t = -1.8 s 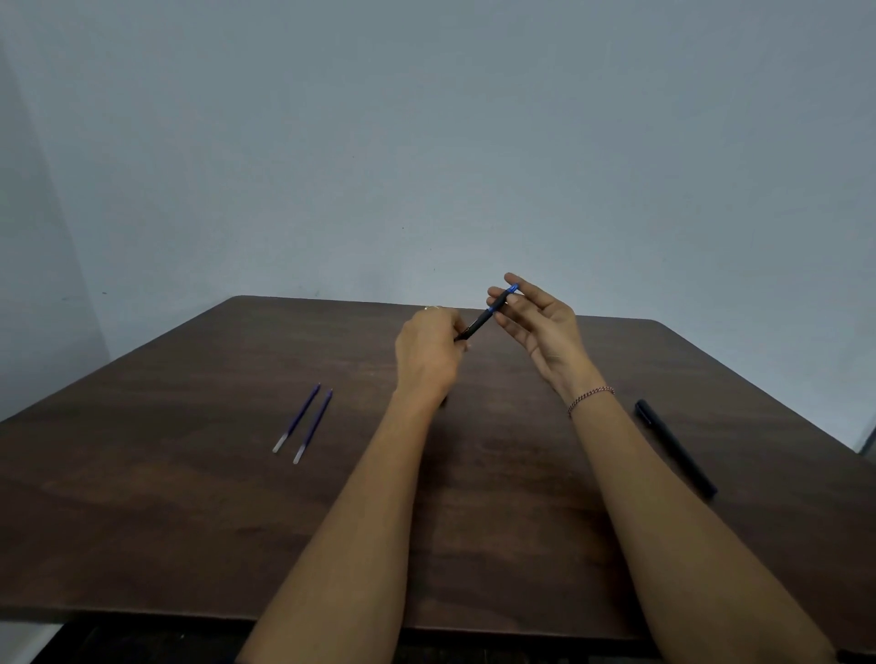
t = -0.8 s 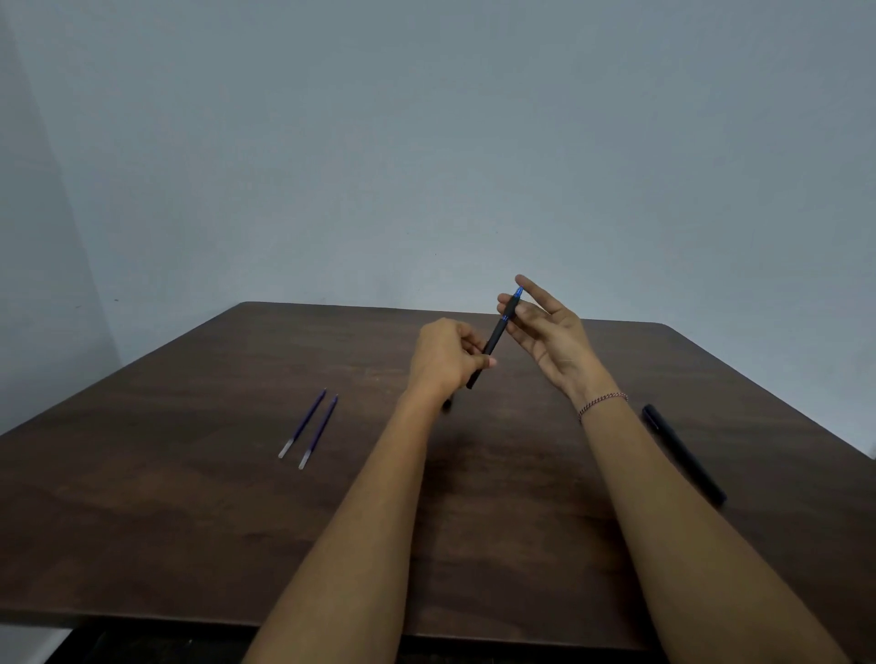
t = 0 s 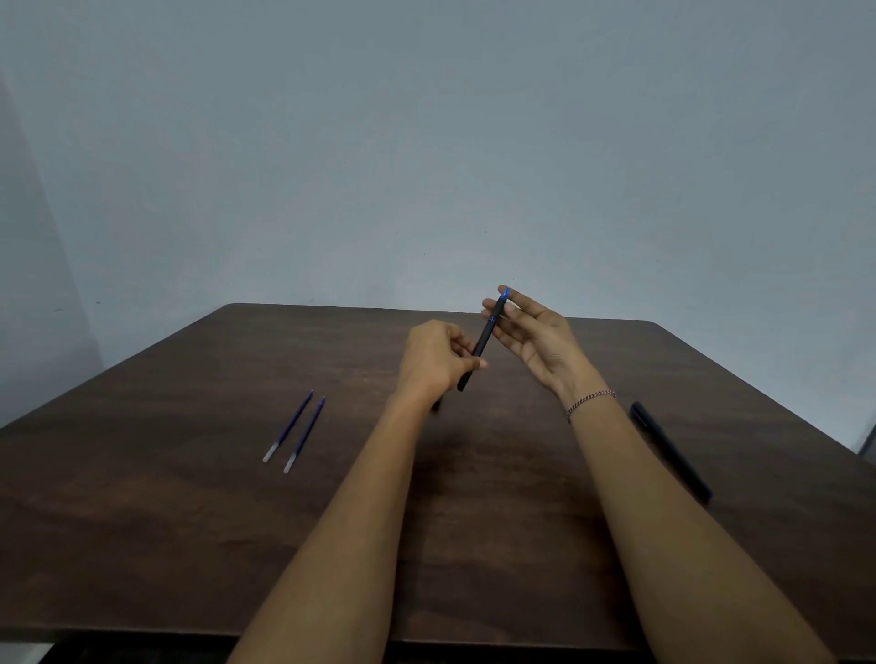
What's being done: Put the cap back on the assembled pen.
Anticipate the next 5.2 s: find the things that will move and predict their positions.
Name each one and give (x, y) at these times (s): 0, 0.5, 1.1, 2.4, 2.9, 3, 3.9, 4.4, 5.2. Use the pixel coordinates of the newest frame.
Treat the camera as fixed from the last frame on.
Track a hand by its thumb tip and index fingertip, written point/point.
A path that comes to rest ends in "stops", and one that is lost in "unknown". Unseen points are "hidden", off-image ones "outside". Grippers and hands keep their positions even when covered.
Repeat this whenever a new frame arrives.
black pen with blue tip: (483, 340) (486, 341) (486, 342) (488, 346) (489, 346) (490, 346) (482, 346) (471, 339) (427, 327)
left hand: (488, 365)/(476, 352) (492, 365)/(479, 353) (493, 366)/(479, 353) (493, 371)/(481, 359) (494, 372)/(481, 359) (496, 371)/(482, 359) (490, 371)/(474, 358) (479, 361)/(463, 351) (431, 340)/(418, 335)
right hand: (504, 305)/(496, 291) (502, 305)/(500, 287) (506, 305)/(510, 284) (512, 298)/(506, 288) (506, 305)/(497, 298) (506, 305)/(499, 300) (496, 299)/(490, 301) (501, 297)/(487, 302) (424, 380)/(430, 381)

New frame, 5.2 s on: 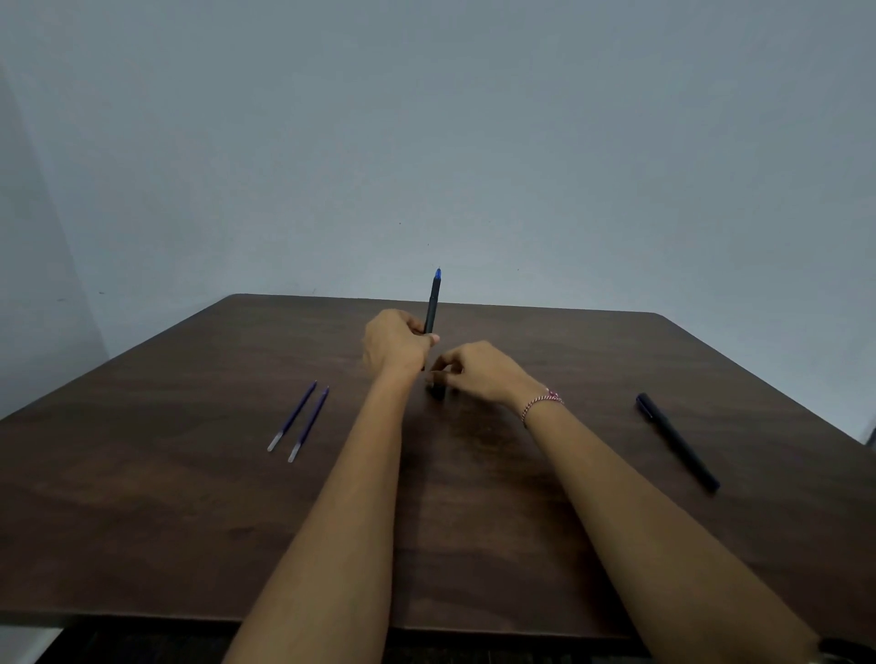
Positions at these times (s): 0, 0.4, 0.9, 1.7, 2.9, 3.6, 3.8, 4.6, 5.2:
black pen with blue tip: (431, 318) (434, 320) (458, 338) (482, 355) (508, 334) (517, 342) (515, 339) (519, 337) (538, 362)
dark blue pen cap: (438, 385) (452, 377) (497, 325) (526, 309) (529, 303) (524, 309) (524, 305) (535, 307) (537, 326)
left hand: (435, 332)/(422, 326) (440, 334)/(427, 331) (465, 356)/(453, 349) (481, 378)/(472, 369) (499, 380)/(501, 335) (512, 393)/(509, 343) (508, 386)/(506, 341) (502, 377)/(507, 338) (543, 414)/(527, 348)
right hand: (428, 372)/(434, 373) (431, 379)/(442, 376) (490, 320)/(506, 313) (525, 300)/(539, 297) (507, 319)/(530, 290) (510, 326)/(519, 297) (500, 321)/(522, 290) (508, 327)/(538, 294) (535, 318)/(531, 312)

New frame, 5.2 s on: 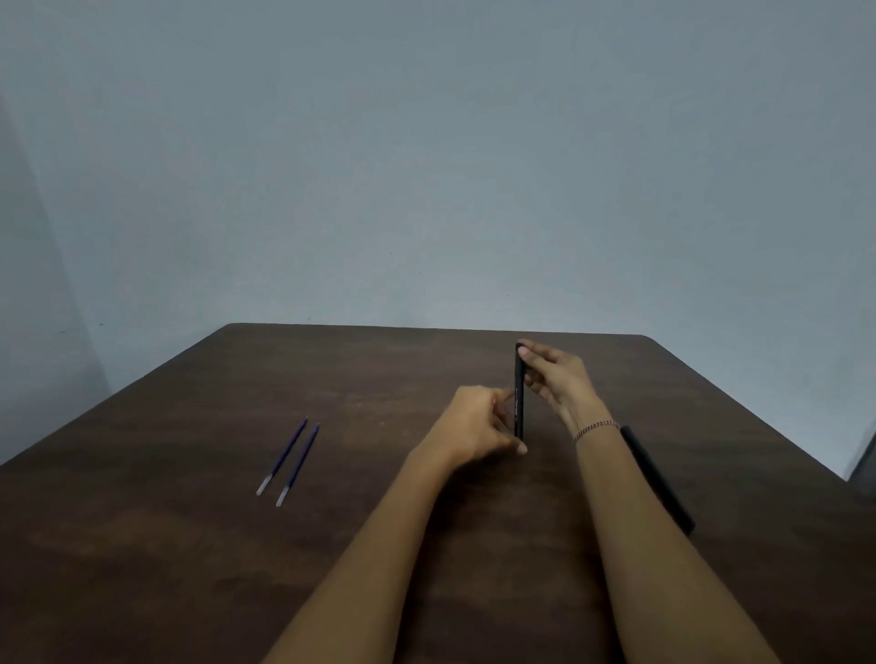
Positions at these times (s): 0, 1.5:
black pen with blue tip: (520, 398) (646, 478)
dark blue pen cap: (520, 360) (616, 437)
left hand: (526, 449)/(511, 382) (683, 518)/(581, 447)
right hand: (518, 352)/(515, 345) (594, 389)/(620, 423)

